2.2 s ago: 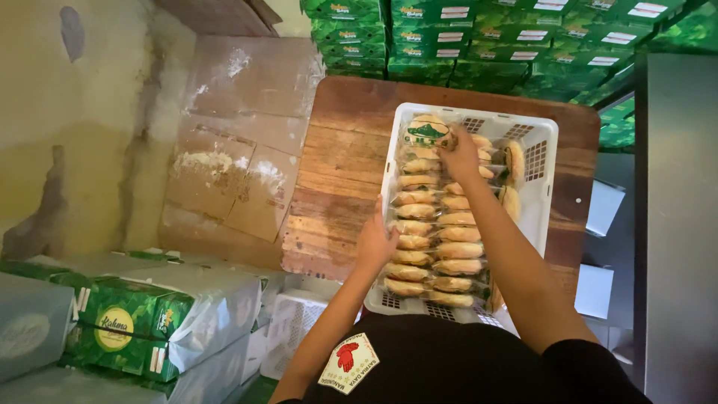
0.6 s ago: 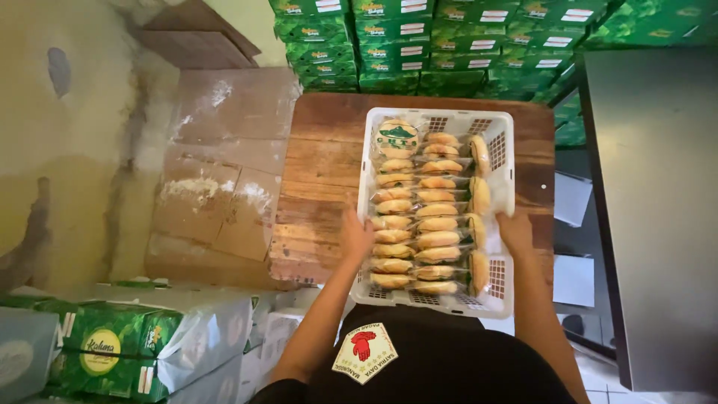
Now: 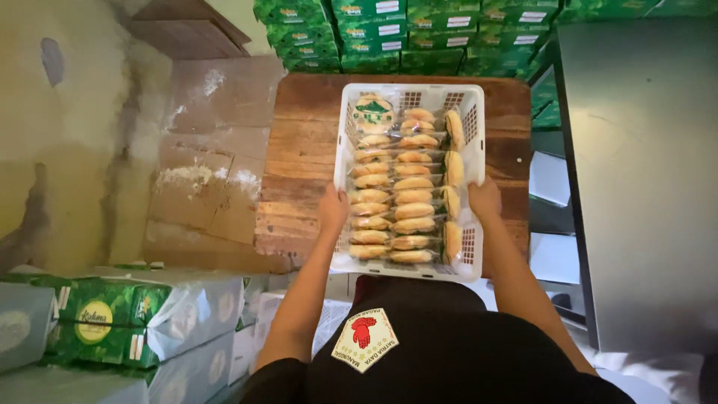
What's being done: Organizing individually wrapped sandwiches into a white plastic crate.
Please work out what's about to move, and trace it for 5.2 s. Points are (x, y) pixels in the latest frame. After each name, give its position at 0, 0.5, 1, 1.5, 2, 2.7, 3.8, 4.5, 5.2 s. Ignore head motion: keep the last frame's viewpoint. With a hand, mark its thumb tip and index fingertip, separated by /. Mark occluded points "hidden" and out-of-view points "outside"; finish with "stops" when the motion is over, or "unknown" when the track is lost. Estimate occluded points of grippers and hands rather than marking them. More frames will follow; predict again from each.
wrapped round sandwich with green logo: hidden hidden hidden hidden hidden hidden (708, 200) (636, 187) (434, 191)
left hand: (341, 191)/(336, 193) (346, 195)/(340, 195) (347, 194)/(340, 195) (347, 193)/(342, 197) (346, 195)/(341, 200) (347, 194)/(339, 190) (362, 223)/(344, 197) (367, 227)/(346, 202) (440, 219)/(426, 203)
right hand: (472, 182)/(478, 180) (478, 189)/(484, 183) (478, 187)/(485, 184) (481, 187)/(487, 186) (480, 188)/(486, 185) (479, 219)/(497, 191) (649, 192)/(695, 187) (645, 202)/(647, 202) (440, 230)/(437, 215)

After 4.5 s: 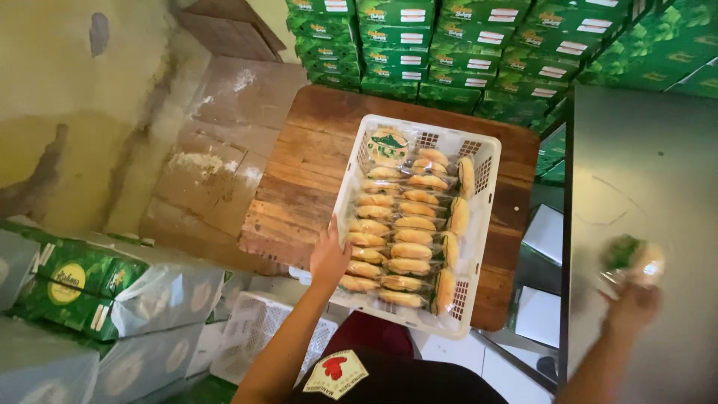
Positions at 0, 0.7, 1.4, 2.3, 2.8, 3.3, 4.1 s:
wrapped round sandwich with green logo: (632, 263) (418, 225) (400, 241) (377, 266) (377, 269) (383, 277) (379, 240)
left hand: (348, 244)/(332, 216) (419, 253)/(410, 233) (366, 241)/(368, 241) (360, 239)/(368, 238) (357, 237)/(371, 236) (359, 237)/(374, 239) (334, 233)/(349, 224)
right hand: (638, 281)/(640, 281) (416, 264)/(417, 248) (427, 257)/(430, 261) (403, 248)/(398, 238) (406, 243)/(393, 248) (418, 242)/(407, 256) (424, 240)/(415, 234)

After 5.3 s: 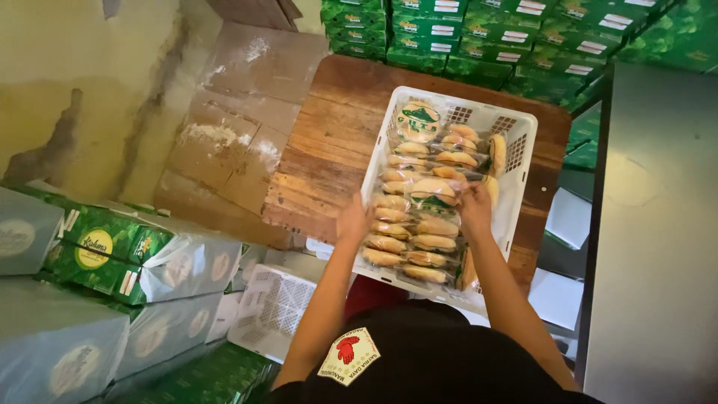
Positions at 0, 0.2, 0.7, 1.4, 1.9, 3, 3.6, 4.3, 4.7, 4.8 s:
wrapped round sandwich with green logo: (433, 194) (439, 180) (413, 131) stops
wrapped round sandwich with green logo: hidden hidden hidden hidden hidden hidden hidden (678, 333) (568, 269) (531, 252)
left hand: (372, 206)/(362, 203) (367, 207)/(360, 203) (366, 204)/(360, 203) (368, 205)/(360, 204) (367, 203)/(360, 204) (368, 205)/(360, 204) (366, 207)/(355, 203) (369, 206)/(358, 199) (403, 214)/(394, 195) (437, 238)/(442, 221)
right hand: (463, 184)/(464, 185) (476, 164)/(469, 169) (420, 145)/(435, 140) (408, 173)/(401, 166) (405, 153)/(403, 135) (519, 175)/(518, 163) unknown

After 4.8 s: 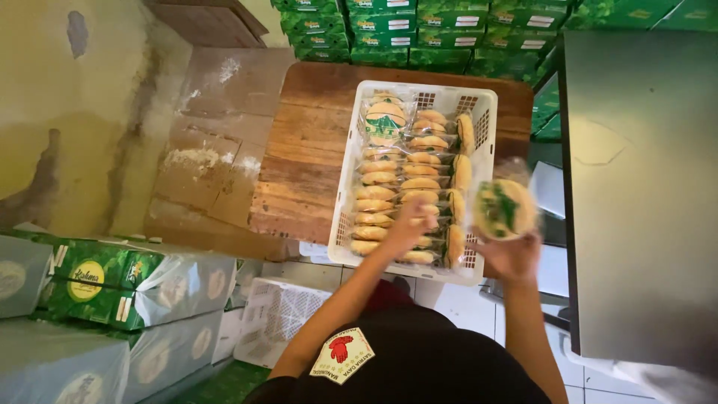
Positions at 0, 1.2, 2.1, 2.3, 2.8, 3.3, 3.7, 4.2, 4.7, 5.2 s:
wrapped round sandwich with green logo: (504, 210) (408, 220) (400, 220) (400, 219) (399, 217) (401, 218) (404, 215) (395, 191) (390, 186) (392, 185)
left hand: (416, 214)/(419, 197) (381, 197)/(398, 194) (357, 196)/(389, 185) (361, 195)/(394, 185) (355, 194)/(389, 181) (357, 190)/(390, 182) (361, 187)/(392, 186) (337, 191)/(359, 170) stops
right hand: (531, 228)/(501, 198) (429, 191)/(427, 185) (433, 190)/(427, 186) (428, 194)/(428, 179) (426, 188)/(424, 183) (433, 177)/(426, 188) (460, 167)/(438, 166) (442, 193)/(435, 184) (440, 194)/(440, 182) (425, 196)/(429, 192)

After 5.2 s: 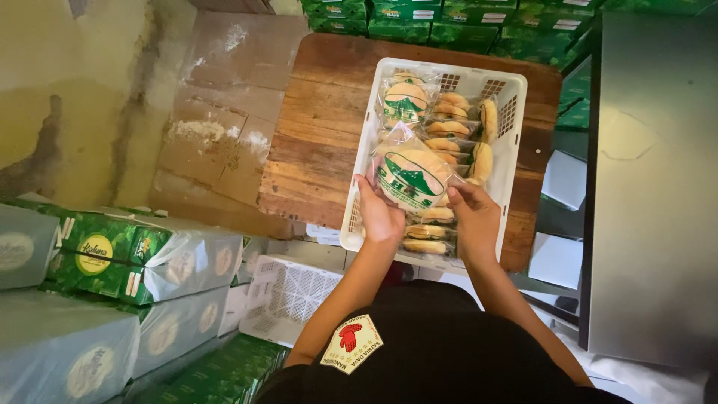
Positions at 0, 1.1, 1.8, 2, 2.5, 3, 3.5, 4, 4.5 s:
wrapped round sandwich with green logo: (413, 176) (431, 201) (430, 204) (431, 203) (432, 204) (434, 206) (437, 206) (440, 205) (446, 203)
left hand: (353, 176)/(374, 156) (448, 190)/(452, 172) (443, 187)/(446, 175) (442, 185)/(445, 173) (441, 182)/(445, 175) (449, 185)/(453, 183) (454, 189)/(457, 184) (451, 193)/(453, 183) (442, 199)/(445, 186)
right hand: (448, 189)/(452, 186) (450, 192)/(452, 192) (452, 188)/(454, 187) (450, 189)/(451, 185) (452, 189)/(454, 184) (441, 200)/(447, 196) (445, 202)/(447, 198) (449, 201)/(452, 194) (463, 200)/(464, 195)

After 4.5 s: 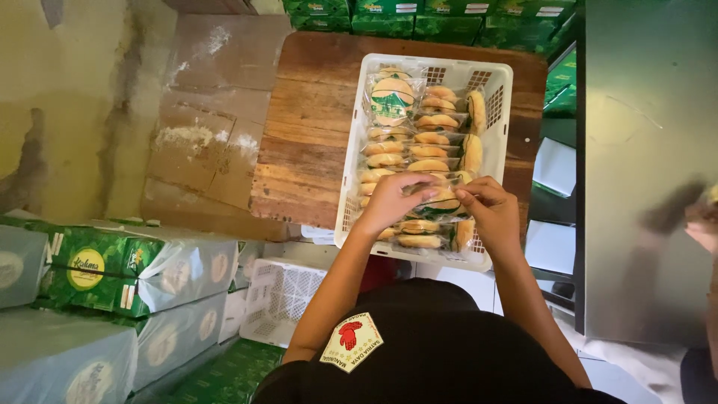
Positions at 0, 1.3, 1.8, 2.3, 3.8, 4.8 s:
wrapped round sandwich with green logo: (439, 200) (450, 203) (442, 189) (435, 183) (396, 142) (385, 123)
left hand: (435, 196)/(437, 182) (423, 200)/(424, 187) (410, 181)/(412, 170) (405, 174)/(407, 164) (369, 133)/(371, 128) (392, 139)/(400, 115)
right hand: (456, 195)/(457, 190) (480, 197)/(478, 198) (476, 182)/(474, 185) (471, 178)/(468, 182) (423, 133)/(424, 133) (455, 187)/(457, 178)

